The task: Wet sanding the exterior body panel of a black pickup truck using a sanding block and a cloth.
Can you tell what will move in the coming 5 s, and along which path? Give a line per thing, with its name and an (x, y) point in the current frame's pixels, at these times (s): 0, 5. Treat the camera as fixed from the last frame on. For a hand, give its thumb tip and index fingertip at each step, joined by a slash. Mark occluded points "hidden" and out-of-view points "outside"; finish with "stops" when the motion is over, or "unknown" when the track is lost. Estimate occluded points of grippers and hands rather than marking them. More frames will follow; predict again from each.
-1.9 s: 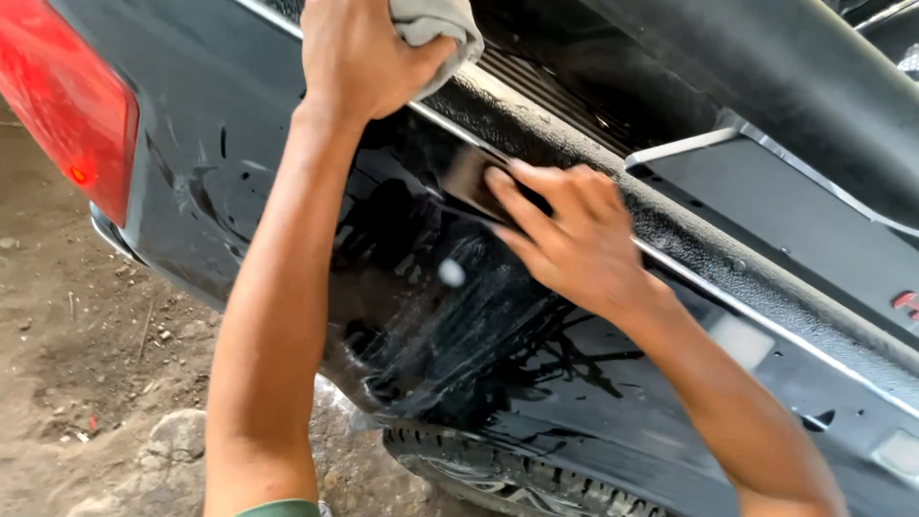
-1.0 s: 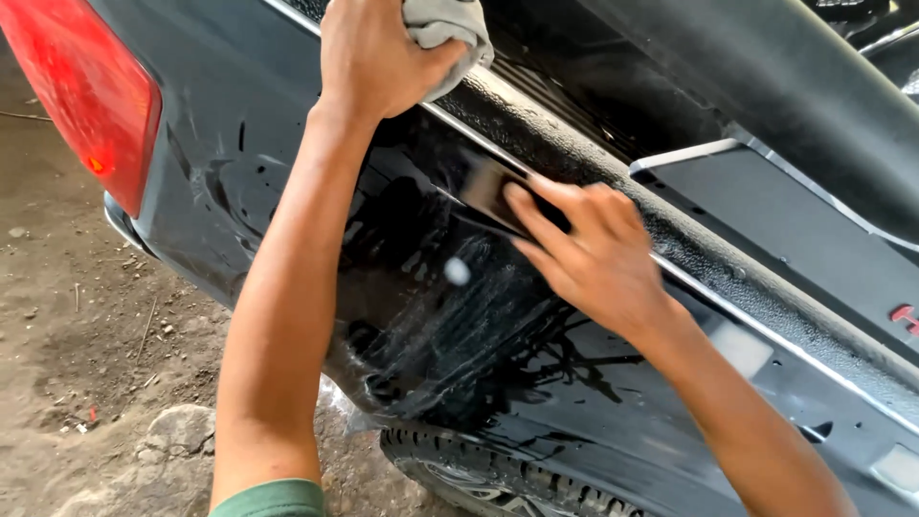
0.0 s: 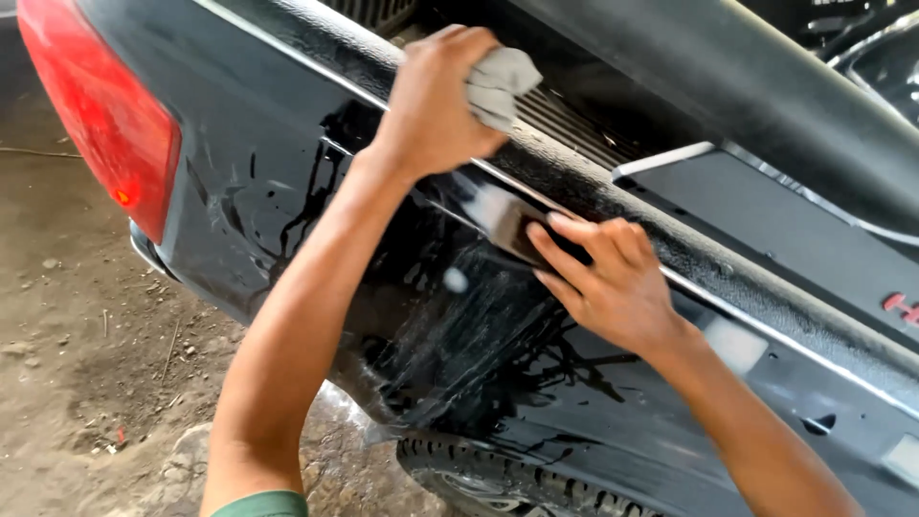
dark sanding block with sandpaper: (546, 244) (480, 188)
right hand: (547, 287)/(540, 240) (493, 232)/(488, 181)

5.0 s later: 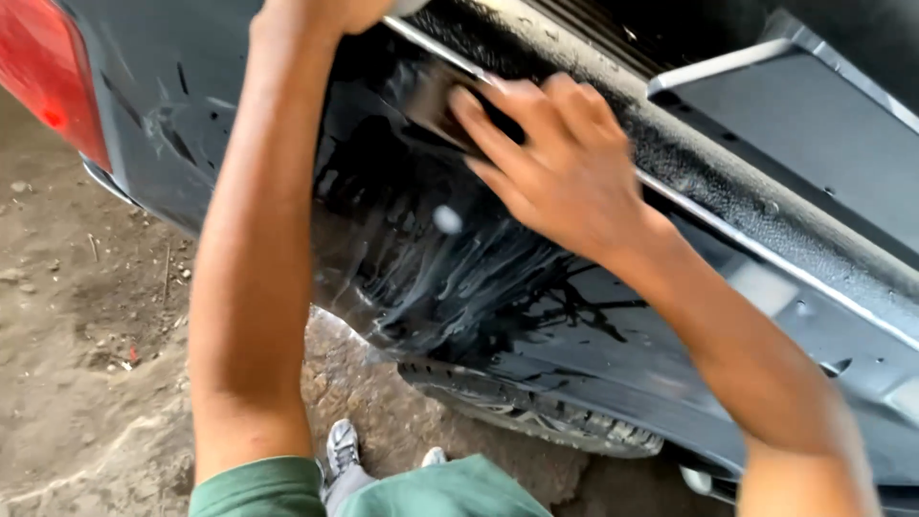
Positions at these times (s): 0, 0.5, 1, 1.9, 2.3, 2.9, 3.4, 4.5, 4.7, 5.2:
dark sanding block with sandpaper: (465, 118) (470, 137) (526, 160) (590, 147) (566, 140) (592, 161) (531, 129) (579, 184) (517, 123) (507, 115)
right hand: (486, 173)/(474, 109) (486, 199)/(484, 128) (539, 215)/(530, 152) (575, 181)/(581, 132) (568, 181)/(563, 133) (584, 193)/(578, 146) (552, 174)/(535, 149) (579, 194)/(558, 170) (563, 180)/(545, 163) (541, 178)/(531, 132)

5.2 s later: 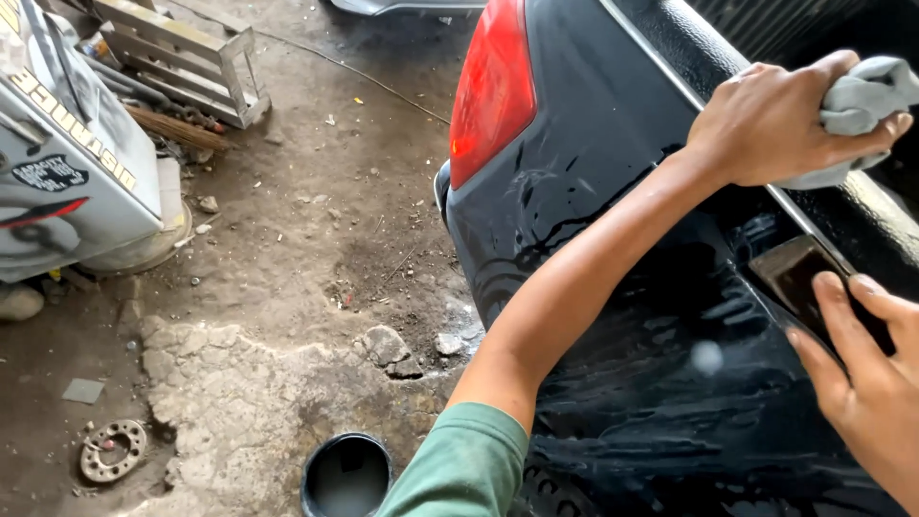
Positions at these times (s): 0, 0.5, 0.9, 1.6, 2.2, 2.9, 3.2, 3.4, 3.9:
dark sanding block with sandpaper: (816, 292) (830, 337) (817, 292) (857, 381) (803, 313) (805, 311) (802, 347) (731, 223) (828, 308)
gray cloth: (864, 108) (855, 104) (862, 108) (861, 117) (837, 143) (905, 158) (907, 190) (910, 226) (916, 289)
left hand: (882, 140)/(866, 61) (876, 133)/(861, 46) (882, 141)/(861, 60) (889, 144)/(872, 64) (877, 158)/(850, 112) (884, 189)/outside unknown
right hand: (816, 364)/(835, 319) (840, 408)/(840, 371) (810, 355)/(838, 303) (854, 438)/(850, 406) (792, 379)/(828, 323) (793, 357)/(810, 307) (803, 389)/(799, 349) (753, 316)/(785, 319) (808, 351)/(807, 316)

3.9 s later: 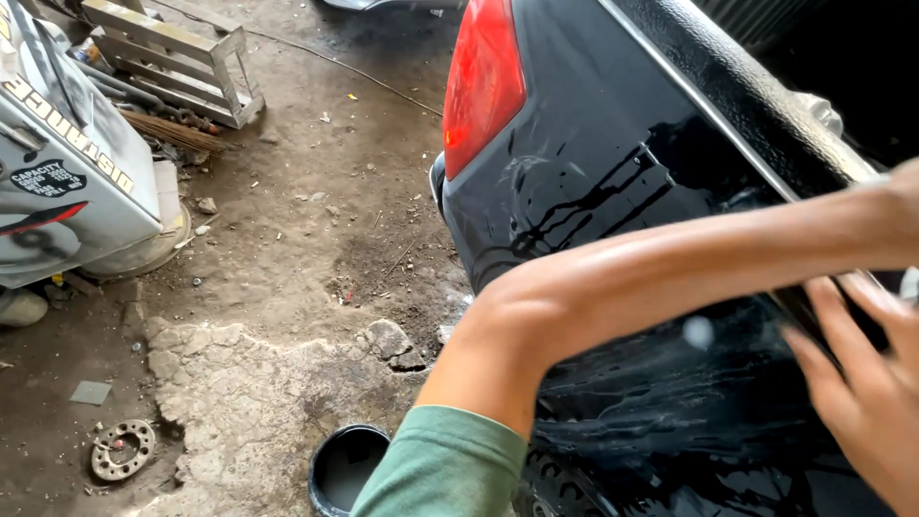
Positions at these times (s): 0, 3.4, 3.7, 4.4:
dark sanding block with sandpaper: (826, 304) (769, 340) (759, 308) (811, 394)
gray cloth: (909, 284) hidden hidden (883, 325)
right hand: (807, 348)/(805, 313) (749, 374)/(770, 323) (750, 368)/(764, 317) (796, 392)/(842, 366)

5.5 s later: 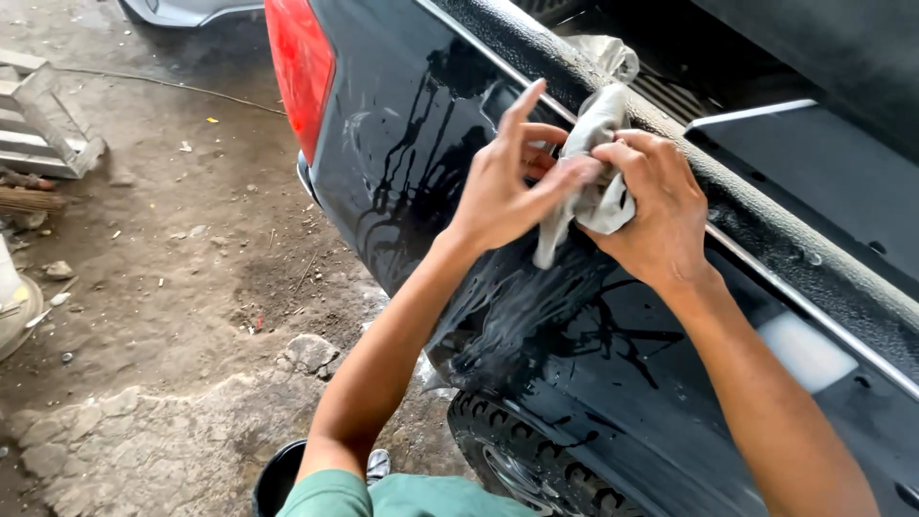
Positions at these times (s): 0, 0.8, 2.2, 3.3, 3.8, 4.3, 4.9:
dark sanding block with sandpaper: (549, 165) (589, 188) (597, 183) (554, 142) (589, 181) (563, 137) (593, 189)
gray cloth: (596, 169) (777, 149) (719, 159) (717, 165) (719, 167) (728, 170) (734, 156)
left hand: (574, 165)/(544, 97) (551, 214)/(583, 172) (573, 188)/(606, 145) (542, 147)/(571, 119) (556, 168)/(585, 130) (557, 150)/(585, 116) (572, 192)/(603, 149)
right hand: (582, 202)/(605, 146) (776, 170)/(785, 95) (711, 239)/(699, 185) (704, 243)/(693, 191) (710, 244)/(700, 191) (717, 248)/(709, 192) (727, 235)/(722, 187)

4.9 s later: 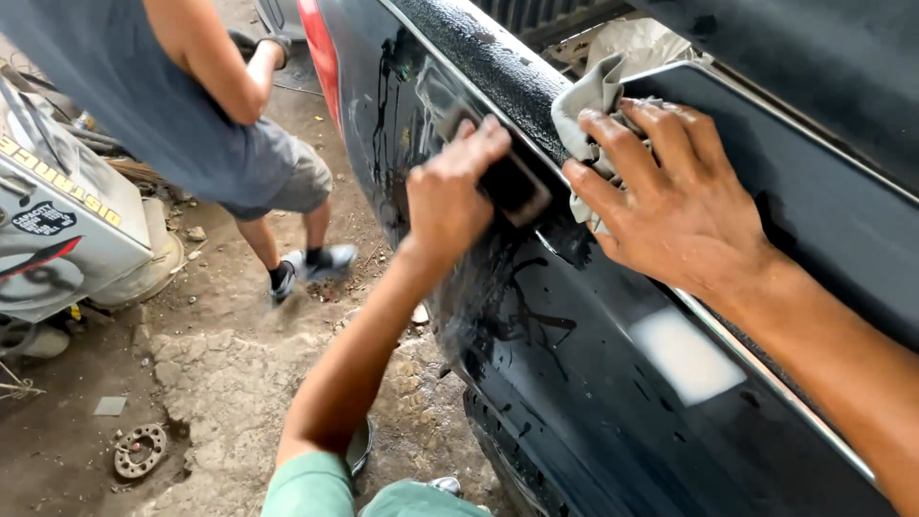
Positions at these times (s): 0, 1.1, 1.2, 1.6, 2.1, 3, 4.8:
dark sanding block with sandpaper: (495, 169) (461, 128) (459, 121) (500, 169) (482, 180) (451, 138) (428, 125)
gray cloth: (595, 132) (587, 139) (584, 136) (587, 139) (590, 138) (586, 150) (478, 77)
left hand: (476, 172)/(502, 128) (455, 133)/(475, 105) (452, 127)/(475, 98) (480, 156)/(498, 129) (465, 185)/(490, 152) (442, 140)/(458, 114) (430, 131)/(440, 98)
right hand: (601, 222)/(574, 165) (597, 229)/(568, 169) (595, 229)/(566, 168) (595, 228)/(568, 170) (597, 226)/(571, 171) (589, 233)/(564, 179) (480, 90)/(482, 74)

